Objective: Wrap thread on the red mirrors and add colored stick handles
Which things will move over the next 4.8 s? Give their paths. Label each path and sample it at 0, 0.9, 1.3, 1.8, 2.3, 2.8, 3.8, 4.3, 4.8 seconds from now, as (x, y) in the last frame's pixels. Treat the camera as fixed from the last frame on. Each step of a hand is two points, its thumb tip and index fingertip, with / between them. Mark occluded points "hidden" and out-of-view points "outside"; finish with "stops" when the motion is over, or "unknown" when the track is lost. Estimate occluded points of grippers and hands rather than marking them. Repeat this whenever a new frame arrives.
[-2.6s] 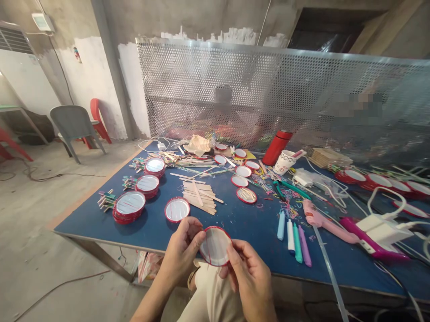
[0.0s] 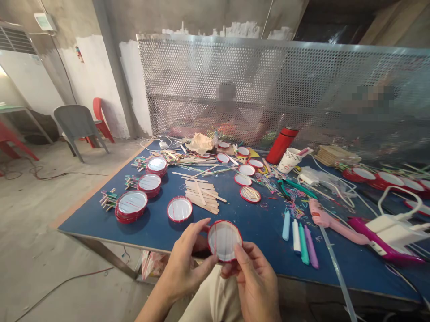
round red-rimmed mirror: (224, 241) (226, 242) (213, 257) (215, 256) (217, 255) (224, 247) stops
left hand: (213, 251)/(211, 219) (213, 257)/(219, 223) (208, 242)/(213, 237) (203, 239)/(208, 240) (206, 238)/(213, 236) (218, 266)/(224, 227) (207, 264)/(219, 223) (212, 266)/(217, 225) (208, 265)/(215, 224)
right hand: (235, 242)/(230, 248) (237, 244)/(232, 251) (224, 254)/(220, 262) (224, 252)/(222, 263) (226, 250)/(224, 262) (233, 248)/(231, 255) (233, 247)/(230, 255) (236, 246)/(231, 255) (236, 245)/(231, 255)

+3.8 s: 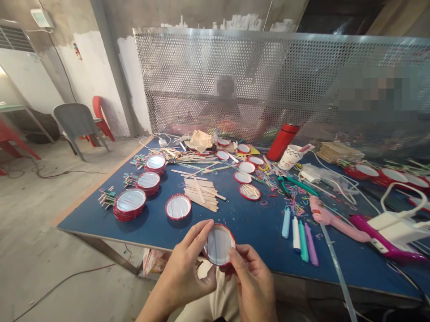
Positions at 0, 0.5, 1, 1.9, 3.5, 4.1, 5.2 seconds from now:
round red-rimmed mirror: (219, 244) (220, 245) (220, 245) (215, 254) (208, 261) (211, 251) (214, 249)
left hand: (205, 261)/(217, 221) (210, 264)/(215, 223) (206, 263)/(213, 222) (206, 248)/(206, 227) (205, 247)/(206, 245) (220, 265)/(210, 231) (209, 272)/(215, 218)
right hand: (230, 245)/(228, 253) (234, 244)/(230, 253) (233, 244)/(229, 253) (228, 257)/(225, 265) (220, 253)/(215, 262) (224, 251)/(221, 257) (223, 253)/(221, 257)

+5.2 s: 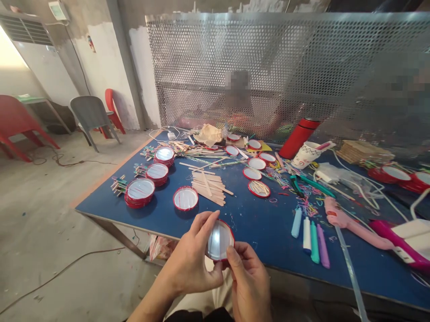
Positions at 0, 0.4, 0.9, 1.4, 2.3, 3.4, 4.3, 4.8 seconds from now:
round red-rimmed mirror: (219, 241) (219, 242) (219, 241) (219, 241) (218, 241) (216, 255) (217, 259) (221, 259)
left hand: (213, 261)/(222, 210) (214, 262)/(224, 212) (210, 263)/(224, 212) (211, 260)/(225, 213) (205, 261)/(225, 213) (215, 237)/(221, 236) (217, 241)/(221, 248) (212, 236)/(217, 241)

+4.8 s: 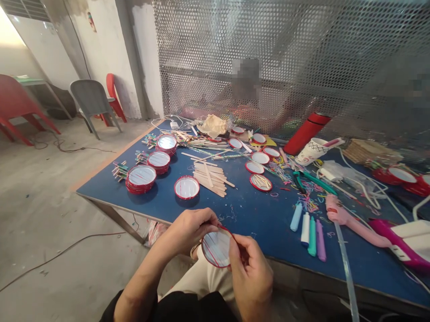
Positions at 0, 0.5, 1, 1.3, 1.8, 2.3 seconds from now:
round red-rimmed mirror: (218, 246) (217, 247) (226, 222) (220, 217) (219, 216) (222, 183)
left hand: (211, 225)/(215, 229) (210, 226)/(212, 230) (214, 210)/(210, 213) (213, 215)/(206, 219) (207, 216)/(200, 220) (208, 245)/(185, 247)
right hand: (234, 237)/(229, 239) (232, 239)/(226, 237) (239, 224)/(236, 221) (233, 221)/(233, 223) (231, 220)/(231, 230) (224, 182)/(230, 193)

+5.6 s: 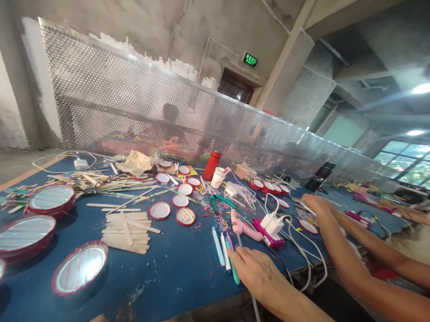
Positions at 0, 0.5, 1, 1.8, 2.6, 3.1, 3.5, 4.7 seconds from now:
flat wooden craft stick: (126, 228) (126, 228) (126, 228) hidden (124, 291) (124, 288) (139, 265) (143, 290)
right hand: (240, 260)/(230, 256) (232, 262)/(232, 264) (207, 246)/(207, 252) (127, 236)/(134, 234) (123, 313)/outside (241, 298)/(242, 313) unknown

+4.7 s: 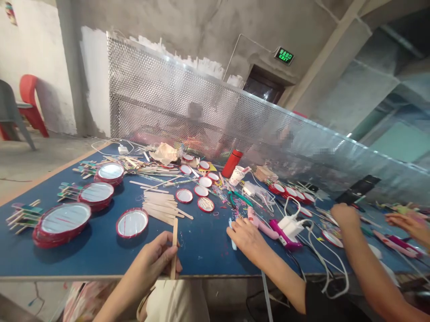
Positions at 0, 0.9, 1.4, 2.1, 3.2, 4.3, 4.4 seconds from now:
light blue marker: (232, 236) (222, 237) (213, 248) (207, 249) stops
left hand: (184, 242)/(179, 252) (181, 249)/(176, 260) stops
right hand: (234, 227)/(232, 235) (208, 222)/(210, 228) (200, 237)/(199, 235) (195, 240)/(193, 235) (196, 238)/(193, 235) (196, 238)/(191, 236) (197, 237)/(195, 236)

